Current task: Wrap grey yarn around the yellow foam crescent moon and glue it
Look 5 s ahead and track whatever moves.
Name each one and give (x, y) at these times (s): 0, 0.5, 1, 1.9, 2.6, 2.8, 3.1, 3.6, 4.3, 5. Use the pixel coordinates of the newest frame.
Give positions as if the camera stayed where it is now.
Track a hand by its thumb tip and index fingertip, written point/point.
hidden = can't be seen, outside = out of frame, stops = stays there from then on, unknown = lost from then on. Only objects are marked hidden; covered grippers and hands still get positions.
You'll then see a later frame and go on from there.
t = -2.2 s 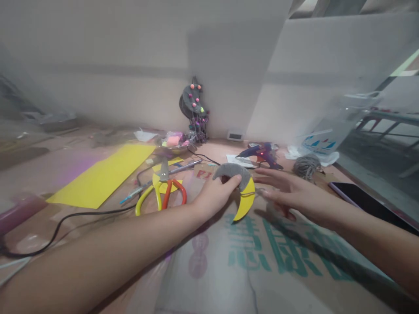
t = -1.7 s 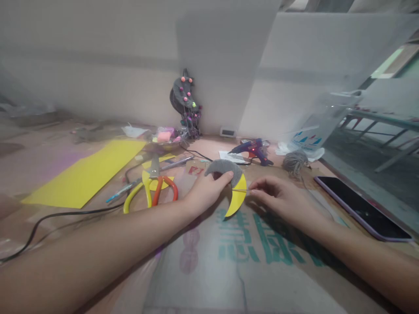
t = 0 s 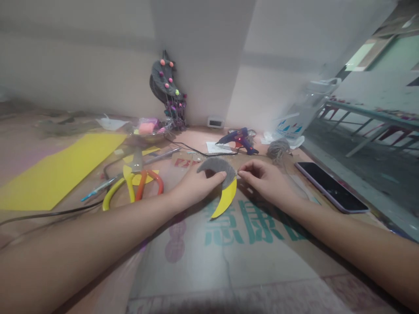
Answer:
grey yarn strand: (238, 175) (240, 173) (239, 170) (238, 174) (241, 173) (239, 172) (239, 173) (239, 174) (241, 174) (246, 173)
right hand: (239, 172)/(240, 175) (240, 170)/(241, 174) (241, 170)/(242, 178) (235, 175)/(239, 183) (244, 169)/(240, 158) (239, 172)/(234, 167) (238, 171)/(240, 176) (238, 171)/(238, 180) (238, 170)/(240, 181) (255, 155)/(246, 157)

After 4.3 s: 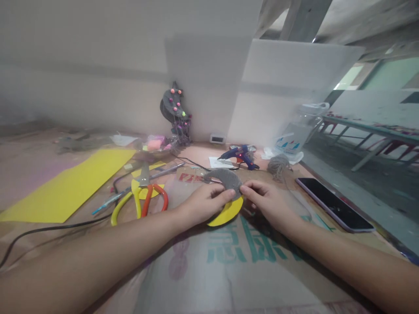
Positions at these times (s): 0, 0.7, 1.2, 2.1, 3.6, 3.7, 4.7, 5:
yellow foam crescent moon partly wrapped in grey yarn: (234, 192) (234, 194) (233, 194) (235, 197) (234, 198) (235, 198) (241, 208) (238, 204)
small thread snips: (206, 177) (206, 177) (206, 177) (206, 177) (206, 177) (206, 177) (212, 177) (221, 167)
grey yarn strand: (242, 189) (247, 189) (243, 190) (244, 194) (247, 193) (244, 186) (249, 215) hidden
left hand: (236, 191)/(223, 204) (231, 189)/(224, 199) (230, 189)/(221, 200) (233, 195)/(224, 204) (231, 195)/(228, 199) (231, 195)/(228, 199) (237, 204)/(230, 212) (233, 199)/(228, 209)
right hand: (239, 186)/(242, 196) (255, 171)/(247, 173) (247, 187)/(242, 191) (245, 194)/(243, 196) (255, 179)/(256, 190) (249, 183)/(249, 189) (218, 184)/(208, 179) (223, 169)/(218, 170)

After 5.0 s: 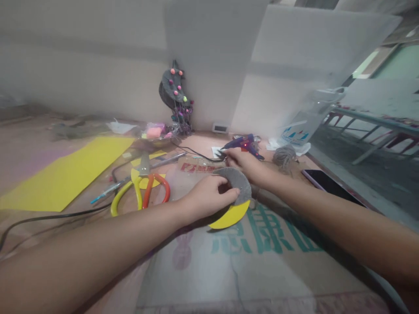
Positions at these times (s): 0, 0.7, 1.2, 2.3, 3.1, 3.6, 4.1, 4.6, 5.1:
yellow foam crescent moon partly wrapped in grey yarn: (244, 195) (239, 193) (240, 193) (240, 189) (237, 179) (239, 183) stops
small thread snips: (226, 156) (252, 188) (250, 189) (255, 172) (201, 166) stops
left hand: (239, 190)/(232, 200) (237, 188)/(227, 199) (237, 189)/(231, 199) (237, 184)/(228, 195) (234, 174)/(227, 185) (238, 178)/(232, 185) stops
right hand: (228, 159)/(221, 159) (251, 190)/(247, 183) (252, 192)/(247, 185) (257, 177)/(247, 165) (247, 178)/(242, 182) (246, 181)/(245, 187) (246, 180)/(245, 187) (246, 182)/(244, 183) (250, 176)/(244, 183)

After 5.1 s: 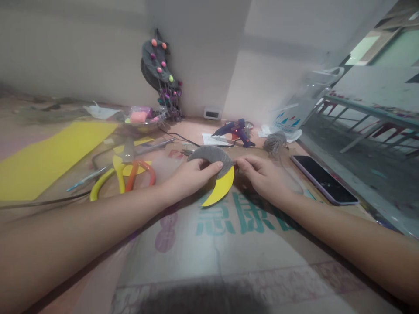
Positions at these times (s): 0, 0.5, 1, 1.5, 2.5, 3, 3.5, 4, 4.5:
yellow foam crescent moon partly wrapped in grey yarn: (227, 168) (227, 171) (227, 170) (227, 171) (231, 166) (229, 169) (228, 171) (225, 172) (226, 179)
small thread snips: (188, 153) (188, 153) (188, 153) (188, 153) (205, 143) (212, 139) (256, 161) (245, 160) (249, 168)
left hand: (223, 163)/(219, 169) (225, 165)/(220, 168) (227, 169)/(220, 176) (227, 170)/(217, 181) (229, 168)/(216, 179) (225, 172)/(216, 179) (224, 172)/(218, 180) (223, 161)/(210, 177) (223, 166)/(209, 180)
right hand: (237, 161)/(231, 168) (233, 167)/(232, 172) (234, 165)/(232, 172) (231, 168)/(235, 178) unknown

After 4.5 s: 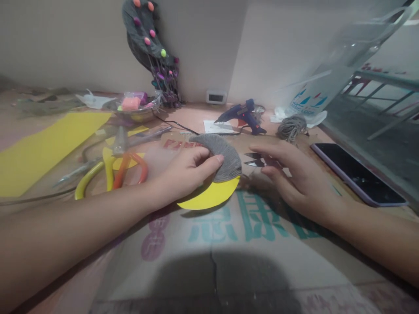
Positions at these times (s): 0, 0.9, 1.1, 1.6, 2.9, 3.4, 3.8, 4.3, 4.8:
small thread snips: (257, 160) (243, 178) (243, 178) (242, 179) (253, 171) (267, 173) (265, 169) stops
left hand: (225, 158)/(207, 175) (226, 163)/(209, 180) (227, 163)/(209, 181) (226, 162)/(210, 179) (227, 163)/(209, 180) (234, 176)/(214, 185) (237, 179)/(221, 183) (236, 182)/(215, 181) (236, 178)/(222, 182)
right hand: (264, 168)/(249, 152) (253, 177)/(242, 174) (251, 177)/(243, 174) (251, 176)/(243, 176) (254, 175)/(249, 161) (245, 172)/(247, 180) (240, 169)/(244, 179) (239, 172)/(242, 180) (240, 167)/(244, 178)

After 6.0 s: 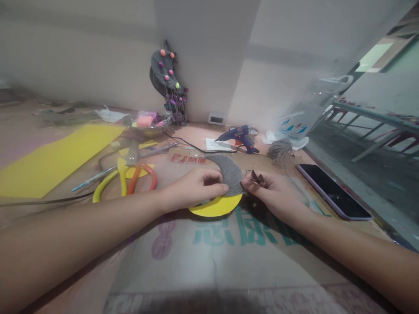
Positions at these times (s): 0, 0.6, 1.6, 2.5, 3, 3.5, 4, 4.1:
small thread snips: (259, 180) (261, 177) (257, 179) (247, 188) (245, 191) stops
right hand: (241, 178)/(249, 192) (241, 180)/(246, 189) (242, 181)/(244, 191) (249, 191)/(244, 186) (247, 193)/(241, 187) stops

